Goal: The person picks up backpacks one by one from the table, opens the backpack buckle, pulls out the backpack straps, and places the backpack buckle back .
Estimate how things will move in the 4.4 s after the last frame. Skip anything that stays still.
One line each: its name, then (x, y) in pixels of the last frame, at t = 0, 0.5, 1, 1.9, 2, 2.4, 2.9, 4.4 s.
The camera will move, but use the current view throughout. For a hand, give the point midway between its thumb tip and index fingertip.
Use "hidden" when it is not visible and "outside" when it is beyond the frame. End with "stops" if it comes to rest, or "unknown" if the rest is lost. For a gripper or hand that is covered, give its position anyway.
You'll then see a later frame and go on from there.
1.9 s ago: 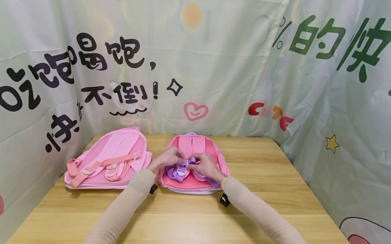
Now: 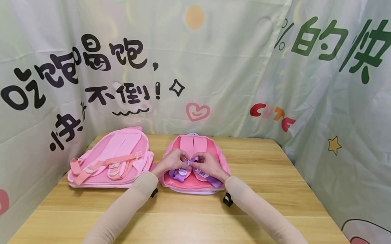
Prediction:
right hand: (193, 163) (195, 163) (194, 164) (194, 164) (193, 164) (196, 163) (202, 159) (194, 165)

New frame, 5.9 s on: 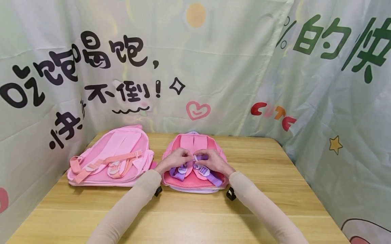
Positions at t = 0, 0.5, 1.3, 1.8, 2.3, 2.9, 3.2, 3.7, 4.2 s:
right hand: (197, 160) (198, 160) (200, 160) (201, 160) (206, 158) (212, 156) (215, 156) stops

